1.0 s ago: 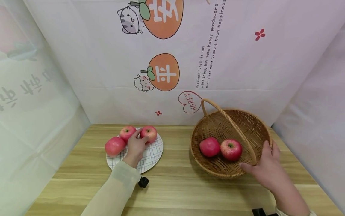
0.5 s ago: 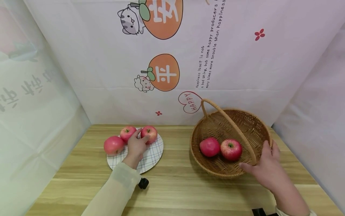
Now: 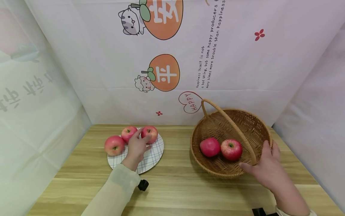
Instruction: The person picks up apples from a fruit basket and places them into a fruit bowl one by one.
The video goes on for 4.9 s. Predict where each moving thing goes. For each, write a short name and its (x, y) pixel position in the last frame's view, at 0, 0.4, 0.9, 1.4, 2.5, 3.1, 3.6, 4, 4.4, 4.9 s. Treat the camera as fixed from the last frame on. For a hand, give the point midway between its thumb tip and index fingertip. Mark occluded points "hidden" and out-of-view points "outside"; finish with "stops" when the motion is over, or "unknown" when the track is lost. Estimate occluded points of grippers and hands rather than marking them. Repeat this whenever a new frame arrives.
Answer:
left hand: (151, 131) (153, 129) (174, 130) (189, 133) (213, 139) (217, 140) (220, 141) stops

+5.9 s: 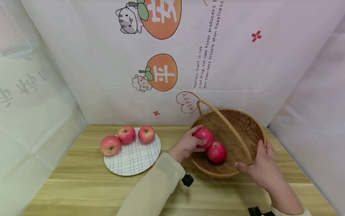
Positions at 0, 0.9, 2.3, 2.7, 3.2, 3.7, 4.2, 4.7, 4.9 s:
deep red apple: (203, 138) (193, 138) (140, 153) (131, 156) (128, 156) (130, 155) stops
left hand: (209, 134) (198, 134) (145, 150) (136, 151) (132, 151) (131, 150) (130, 150) (128, 146) (133, 145)

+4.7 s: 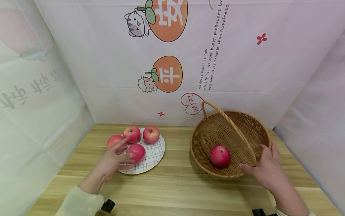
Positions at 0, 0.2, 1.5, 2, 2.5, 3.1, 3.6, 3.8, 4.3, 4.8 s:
left hand: (134, 145) (138, 144) (192, 141) (208, 141) (220, 146) (224, 147) (227, 151) (228, 152) (231, 156) (230, 151)

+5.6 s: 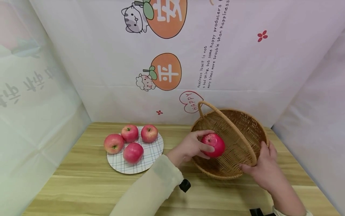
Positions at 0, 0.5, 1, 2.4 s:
red apple with yellow patch: (213, 145) (200, 137) (178, 134) (156, 145)
left hand: (219, 142) (205, 133) (184, 129) (161, 138)

